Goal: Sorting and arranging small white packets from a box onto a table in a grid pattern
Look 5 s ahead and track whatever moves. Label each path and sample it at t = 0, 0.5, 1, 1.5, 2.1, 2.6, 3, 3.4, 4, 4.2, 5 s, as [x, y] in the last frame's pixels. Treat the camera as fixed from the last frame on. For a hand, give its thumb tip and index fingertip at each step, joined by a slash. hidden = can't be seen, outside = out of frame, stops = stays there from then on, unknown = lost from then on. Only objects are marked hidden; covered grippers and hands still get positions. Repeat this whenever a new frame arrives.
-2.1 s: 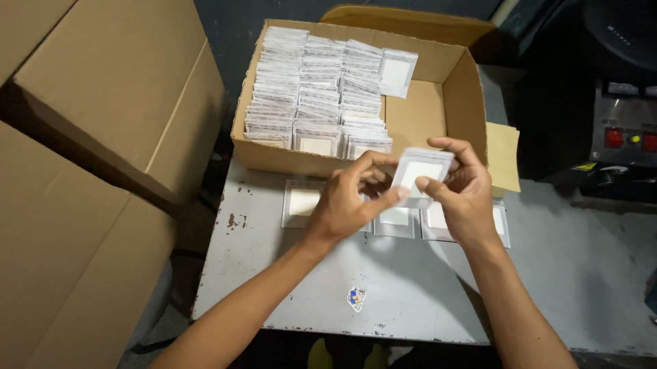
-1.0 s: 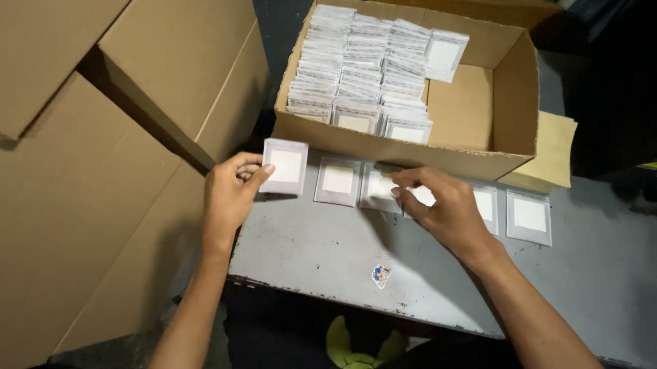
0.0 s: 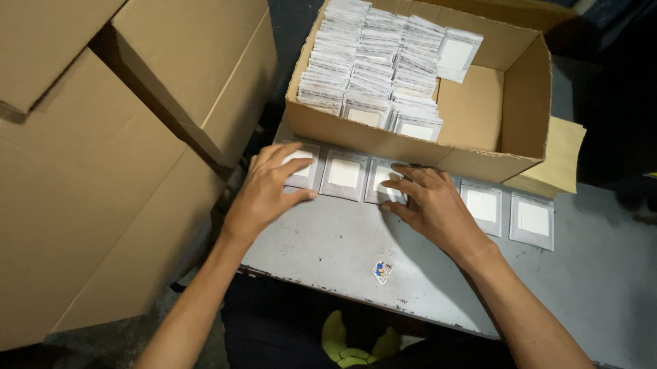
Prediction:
small white packet in clear sleeve: [457, 54] [457, 54] [457, 54] [457, 54] [457, 54] [457, 54] [457, 54] [459, 49] [456, 58] [475, 39] [461, 151]
left hand: [313, 197]/[313, 164] [334, 198]/[337, 175] [319, 192]/[310, 155] [310, 189]/[309, 159] [345, 147]/[335, 139] [411, 80]/[415, 71] [404, 89]/[407, 78] [404, 88]/[406, 78] [402, 90]/[407, 81] [402, 92]/[408, 80] [462, 123]/[462, 121]
right hand: [389, 204]/[386, 188] [389, 205]/[386, 190] [389, 206]/[387, 188] [390, 205]/[388, 188] [400, 183]/[401, 177] [459, 157]/[464, 165] [473, 114]/[478, 101] [455, 76]/[452, 57] [468, 62]/[472, 46] [493, 38]/[496, 18] [478, 141]/[479, 140]

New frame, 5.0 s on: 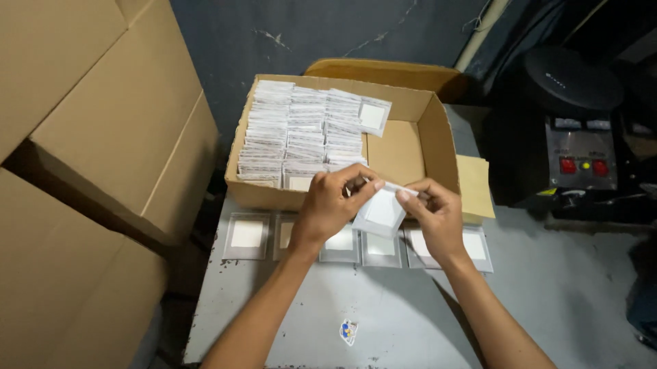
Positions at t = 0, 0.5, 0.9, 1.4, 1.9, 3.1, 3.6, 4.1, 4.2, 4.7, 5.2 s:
small white packet in clear sleeve: [384, 208] [396, 197] [398, 210] [408, 192] [387, 202] [389, 211] [399, 200] [408, 196] [408, 192] [397, 185] [395, 183]
left hand: [378, 185]/[377, 184] [383, 204]/[380, 193] [386, 209]/[385, 201] [382, 207]/[384, 195] [374, 194]/[367, 158] [380, 198]/[379, 170] [385, 200]/[379, 169] [384, 217]/[389, 183] [386, 211]/[389, 178] [385, 197]/[377, 184] [376, 189]/[376, 184]
right hand: [398, 195]/[399, 193] [399, 195]/[406, 188] [405, 192]/[406, 189] [408, 195]/[421, 187] [408, 200]/[398, 204] [402, 195]/[414, 165] [398, 202]/[414, 162] [401, 200]/[420, 172] [402, 197]/[421, 166] [395, 196]/[401, 180] [408, 186]/[402, 185]

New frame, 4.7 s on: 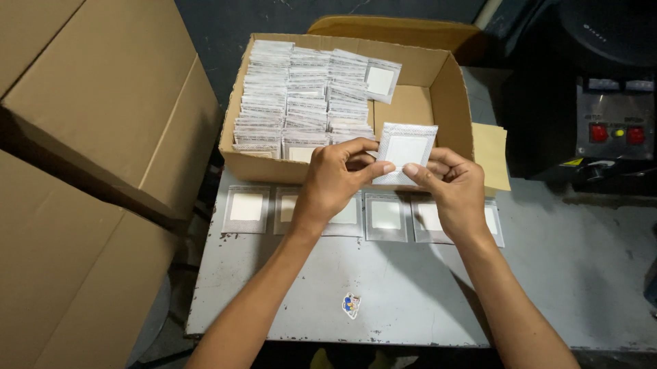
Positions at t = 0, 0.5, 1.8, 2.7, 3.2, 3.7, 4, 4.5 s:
small white packet in clear sleeve: [406, 154] [407, 150] [241, 207] [242, 209] [238, 212] [243, 209] stops
left hand: [392, 167]/[384, 153] [382, 159]/[382, 153] [208, 217]/[208, 210] [213, 216]/[209, 209] [229, 225]/[208, 200] [248, 238]/[236, 208] [249, 238]/[233, 203] [283, 188]/[261, 165]
right hand: [404, 166]/[410, 149] [419, 155]/[412, 154] [256, 224]/[243, 214] [251, 223]/[249, 212] [255, 237]/[256, 207] [282, 241]/[279, 214] [280, 241]/[279, 212] [299, 188]/[303, 186]

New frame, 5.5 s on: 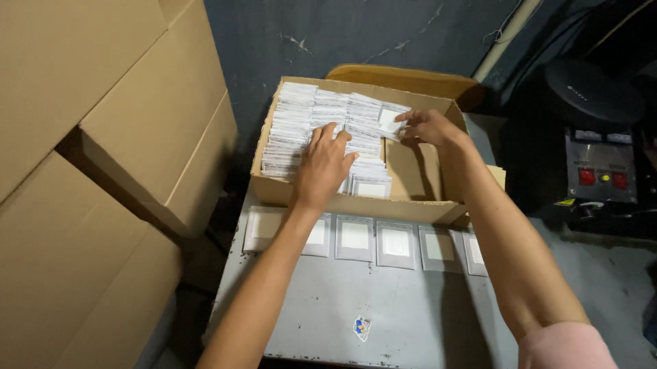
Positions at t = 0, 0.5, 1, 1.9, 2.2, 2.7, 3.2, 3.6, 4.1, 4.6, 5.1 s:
small white packet in clear sleeve: [392, 121] [405, 118] [411, 175] [413, 181] [422, 184] [412, 189] [412, 198] [413, 195] [409, 188] [402, 178] [403, 183]
left hand: [354, 157]/[348, 141] [360, 144]/[358, 133] [399, 190]/[390, 167] [399, 195]/[392, 176] [395, 190]/[385, 171] [387, 182]/[382, 180] [391, 185]/[387, 188] [397, 198]/[392, 174] [393, 193]/[388, 191] [399, 190]/[390, 189] [387, 187]/[383, 193]
right hand: [404, 139]/[394, 121] [405, 137]/[412, 108] [408, 186]/[423, 166] [408, 199]/[424, 170] [413, 196]/[424, 184] [409, 194]/[418, 187] [409, 192]/[419, 191] [411, 199]/[425, 184] [401, 206]/[433, 160] [423, 185]/[448, 163] [423, 188]/[437, 166]

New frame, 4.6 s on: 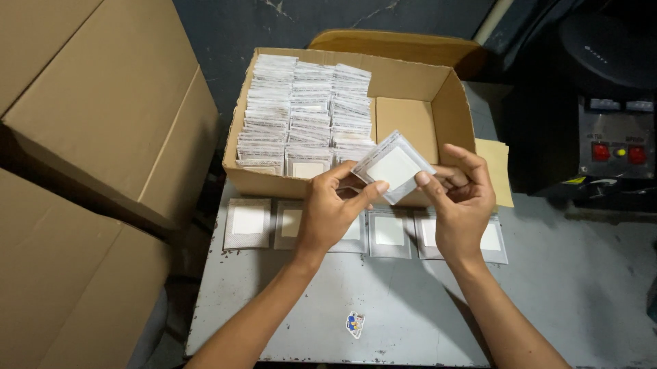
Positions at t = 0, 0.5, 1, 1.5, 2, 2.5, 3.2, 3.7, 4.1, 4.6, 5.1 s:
small white packet in clear sleeve: [394, 167] [396, 171] [390, 210] [385, 192] [397, 199] [344, 283] [336, 290] [349, 290] [396, 199] [402, 167] [388, 165]
left hand: [390, 183]/[380, 182] [377, 178]/[373, 185] [381, 187]/[381, 196] [356, 168]/[364, 180] [382, 197]/[372, 152] [383, 189]/[386, 195] [361, 170]/[361, 169] [369, 176]/[367, 172] [393, 211]/[382, 192] [386, 182]/[379, 177] [380, 181]/[373, 173]
right hand: [419, 174]/[448, 147] [419, 177]/[435, 150] [404, 180]/[405, 179] [388, 192]/[404, 157] [404, 212]/[406, 152] [414, 178]/[428, 174] [354, 305]/[332, 265] [355, 304]/[348, 278] [393, 214]/[404, 201] [395, 190]/[411, 160] [405, 181]/[419, 155]

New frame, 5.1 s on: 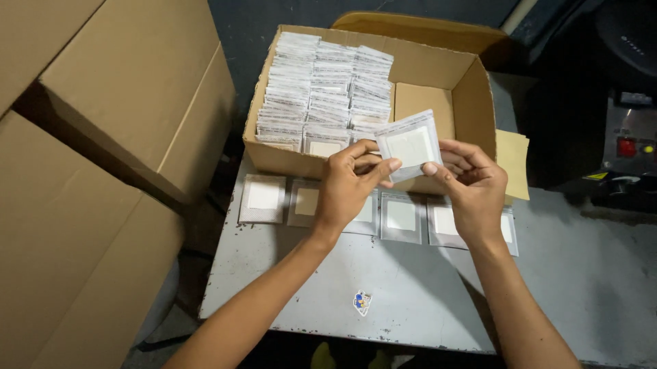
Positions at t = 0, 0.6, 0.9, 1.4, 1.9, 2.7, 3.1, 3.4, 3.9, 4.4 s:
small white packet in clear sleeve: [410, 147] [417, 175] [417, 177] [391, 169] [417, 165] [412, 186] [398, 181] [382, 192] [324, 248] [267, 208]
left hand: [401, 162]/[394, 154] [415, 185]/[408, 182] [409, 182]/[403, 177] [392, 158]/[383, 150] [402, 165]/[398, 144] [400, 199]/[400, 151] [389, 172]/[381, 133] [372, 206]/[362, 150] [299, 248]/[283, 208] [220, 224]/[212, 206]
right hand: [425, 164]/[441, 139] [439, 159]/[463, 125] [441, 161]/[468, 129] [407, 181]/[414, 160] [428, 177]/[444, 161] [430, 164]/[445, 147] [415, 189]/[427, 148] [400, 199]/[403, 164] [336, 256]/[336, 214] [274, 217]/[282, 197]

